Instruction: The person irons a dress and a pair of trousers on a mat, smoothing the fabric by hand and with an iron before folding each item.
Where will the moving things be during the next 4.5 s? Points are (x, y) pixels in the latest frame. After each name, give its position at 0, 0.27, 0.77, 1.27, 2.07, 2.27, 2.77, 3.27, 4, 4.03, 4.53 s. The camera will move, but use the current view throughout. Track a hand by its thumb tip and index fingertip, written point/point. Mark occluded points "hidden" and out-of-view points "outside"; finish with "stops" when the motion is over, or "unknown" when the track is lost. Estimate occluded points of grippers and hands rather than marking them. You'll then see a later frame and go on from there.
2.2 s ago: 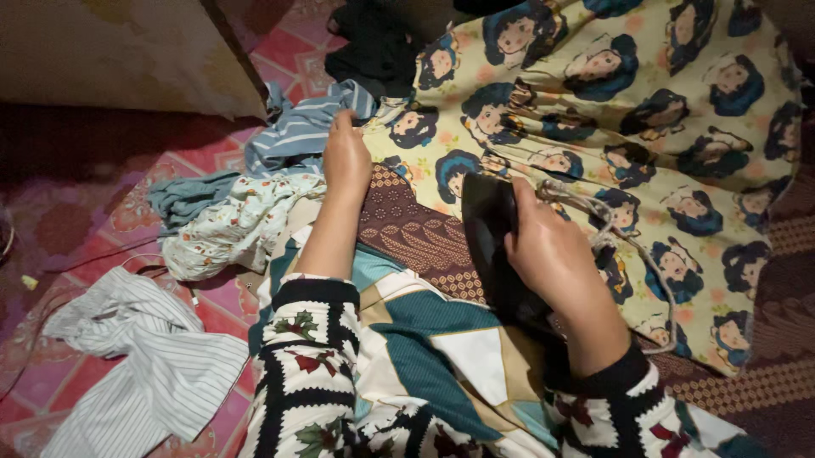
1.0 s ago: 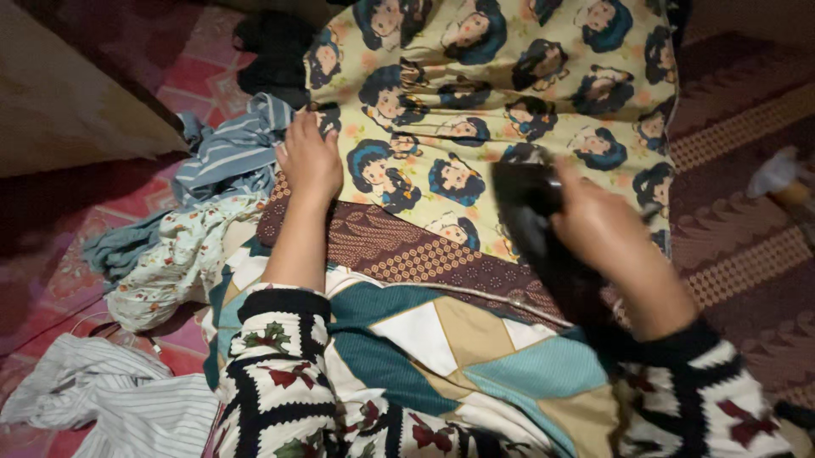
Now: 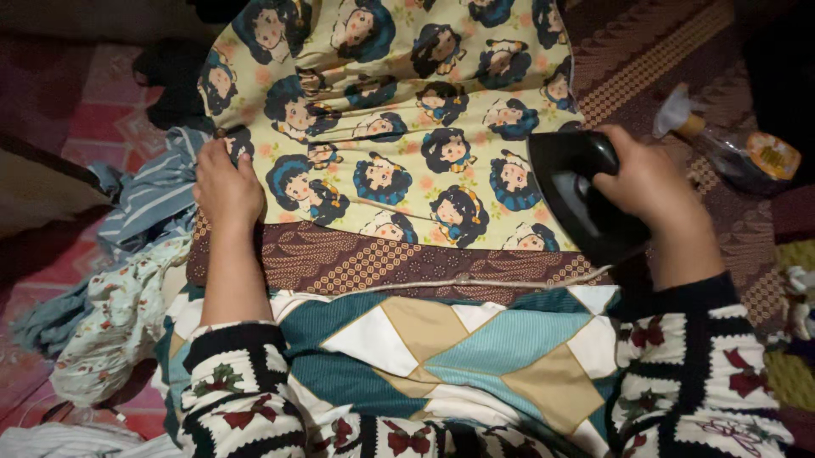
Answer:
black clothes iron: (586, 193) (523, 177) (469, 141) (506, 126) (548, 151) (461, 194) (397, 196) (374, 192) (596, 186) (598, 193) (630, 187)
yellow cartoon-print dress: (395, 114) (395, 114) (395, 114) (395, 114) (395, 114) (401, 109) (383, 107) (381, 100) (390, 123) (391, 122) (403, 119)
left hand: (246, 157)/(221, 140) (241, 157)/(214, 141) (240, 156)/(216, 138) (239, 155)/(215, 140) (229, 155)/(210, 146) (203, 167)/(185, 176) (199, 173)/(194, 184) (194, 173)/(191, 184) (192, 172)/(187, 185) (192, 172)/(188, 185) (196, 175)/(181, 172)
right hand: (594, 183)/(593, 134) (526, 171)/(502, 127) (474, 124)/(444, 87) (516, 117)/(501, 91) (556, 146)/(541, 114) (458, 195)/(446, 164) (418, 178)/(403, 144) (393, 173)/(383, 140) (613, 161)/(639, 138) (616, 170)/(639, 148) (646, 161)/(681, 131)

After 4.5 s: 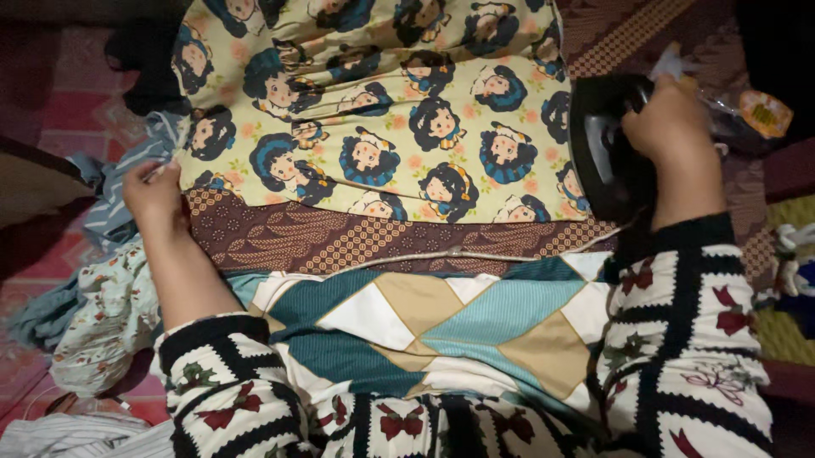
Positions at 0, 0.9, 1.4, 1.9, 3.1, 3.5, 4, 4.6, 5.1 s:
black clothes iron: (614, 146) (656, 156) hidden hidden (650, 151) (626, 155) (272, 192) (218, 189) (228, 185)
yellow cartoon-print dress: (379, 92) (376, 92) (472, 59) (395, 77) (383, 99) (376, 95) (367, 73) (359, 79) (360, 69)
left hand: (174, 166)/(158, 163) (84, 126)/(57, 115) outside outside (172, 186)/(178, 187) (157, 183)/(177, 186) (173, 190)/(180, 198) (163, 185)/(175, 196) (169, 189)/(171, 197)
right hand: (630, 119)/(665, 86) (483, 211)/(480, 167) outside outside (638, 153)/(671, 110) (630, 147)/(644, 94) (312, 176)/(250, 131) (247, 178)/(178, 135) (260, 170)/(199, 125)

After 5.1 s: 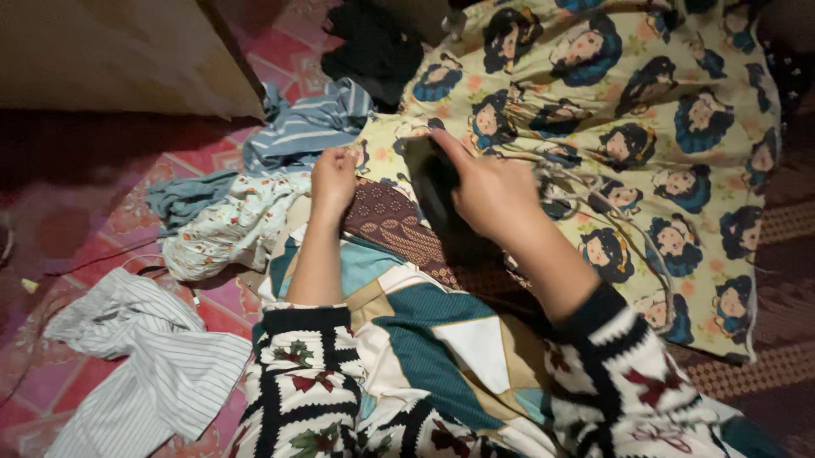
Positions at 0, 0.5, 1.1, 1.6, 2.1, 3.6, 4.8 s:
black clothes iron: (448, 197) (503, 224) (590, 283) (696, 328) (723, 344) outside outside
yellow cartoon-print dress: (592, 146) (595, 154) (594, 177) (602, 173) (602, 173) (590, 170) (572, 216)
left hand: (354, 154)/(350, 159) (357, 157)/(349, 163) (362, 146)/(351, 143) (472, 178)/(453, 146) (470, 181)/(453, 149) (382, 148)/(364, 141) (443, 139)/(425, 119)
right hand: (464, 191)/(443, 133) (532, 218)/(515, 165) (604, 288)/(599, 222) (711, 330)/(738, 258) (750, 350)/(788, 287) outside (748, 205)/(753, 220)

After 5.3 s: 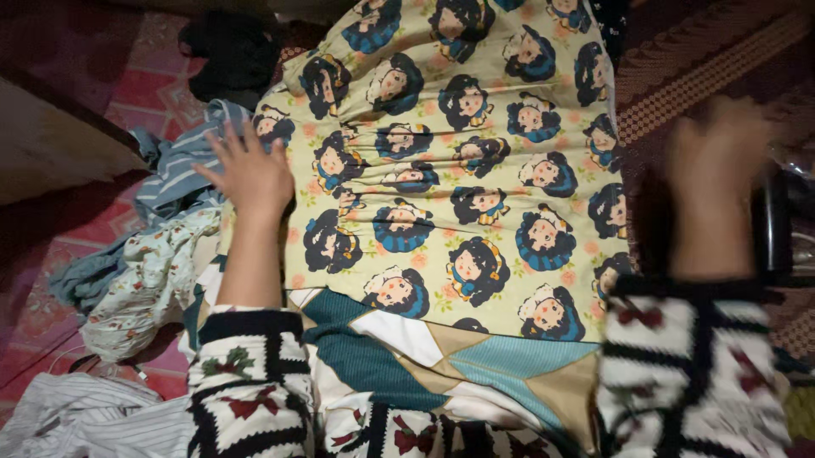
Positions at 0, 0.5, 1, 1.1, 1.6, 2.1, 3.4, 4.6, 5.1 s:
black clothes iron: (726, 223) (754, 255) (747, 298) (624, 263) (531, 180) (577, 217) (624, 228) (514, 224) (476, 202)
left hand: (276, 141)/(244, 119) (381, 179)/(361, 140) (424, 197)/(405, 154) (423, 196)/(404, 151) (422, 199)/(401, 155) (422, 202)/(400, 156) (416, 204)/(394, 158) (404, 201)/(384, 158) (385, 196)/(364, 153)
right hand: (691, 134)/(715, 125) (768, 232)/outside (719, 294)/(788, 218) (633, 274)/(668, 199) (541, 171)/(545, 117) (591, 219)/(602, 163) (638, 230)/(654, 173) (520, 222)/(533, 168) (483, 188)/(491, 135)

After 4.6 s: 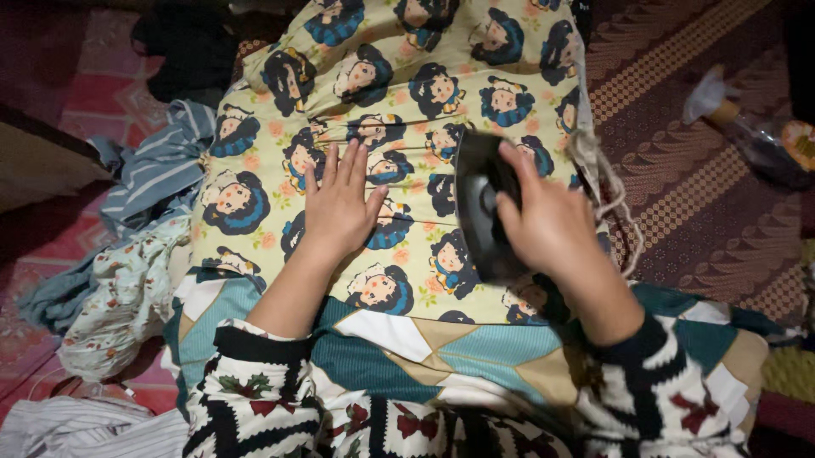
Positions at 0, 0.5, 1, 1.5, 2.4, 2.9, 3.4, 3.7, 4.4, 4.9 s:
black clothes iron: (494, 204) (446, 187) (385, 187) (342, 181) (320, 185) (470, 184) (562, 178) (609, 154) (697, 203) (697, 203)
left hand: (383, 189)/(359, 147) (363, 186)/(337, 143) (328, 183)/(303, 144) (304, 172)/(278, 139) (295, 173)/(270, 140) (294, 176)/(268, 144) (291, 170)/(267, 139) (292, 170)/(268, 139) (209, 183)/(196, 195) (131, 211)/(128, 214)
right hand: (501, 201)/(509, 145) (461, 170)/(464, 114) (401, 171)/(401, 113) (363, 170)/(359, 109) (339, 168)/(321, 110) (486, 169)/(483, 111) (578, 181)/(592, 116) (621, 154)/(643, 89) (601, 173)/(630, 139) (647, 246)/(647, 226)

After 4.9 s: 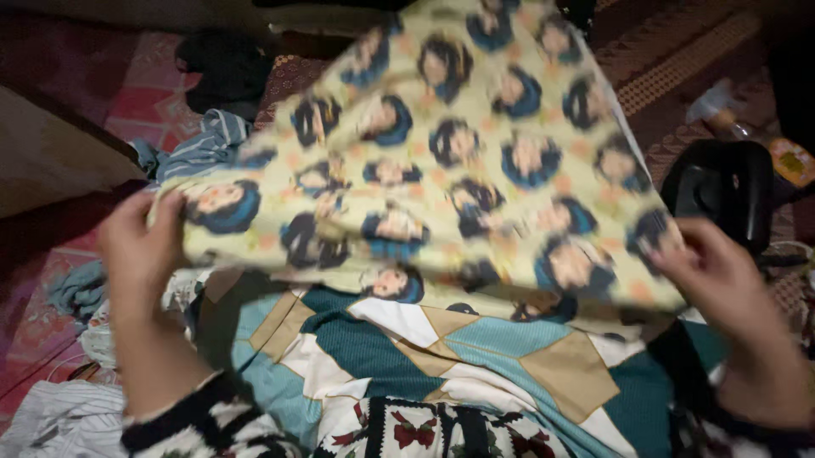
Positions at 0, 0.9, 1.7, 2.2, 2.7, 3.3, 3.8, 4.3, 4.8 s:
black clothes iron: (719, 197) (719, 197) (719, 197) hidden hidden (366, 178) (277, 191) (251, 227) (221, 227)
yellow cartoon-print dress: (433, 178) (421, 274) (422, 278) (426, 259) (416, 264) (416, 264) (429, 261) (420, 262) (416, 260)
left hand: (177, 198)/(173, 202) (274, 175)/(261, 183) (270, 164)/(255, 173) (210, 214)/(218, 220) (224, 191)/(206, 182) (336, 193)/(317, 161) (233, 190)/(247, 197) (212, 195)/(220, 201) (214, 193)/(221, 201)
right hand: (656, 258)/(657, 239) (548, 112)/(568, 120) (559, 111)/(574, 104) unknown

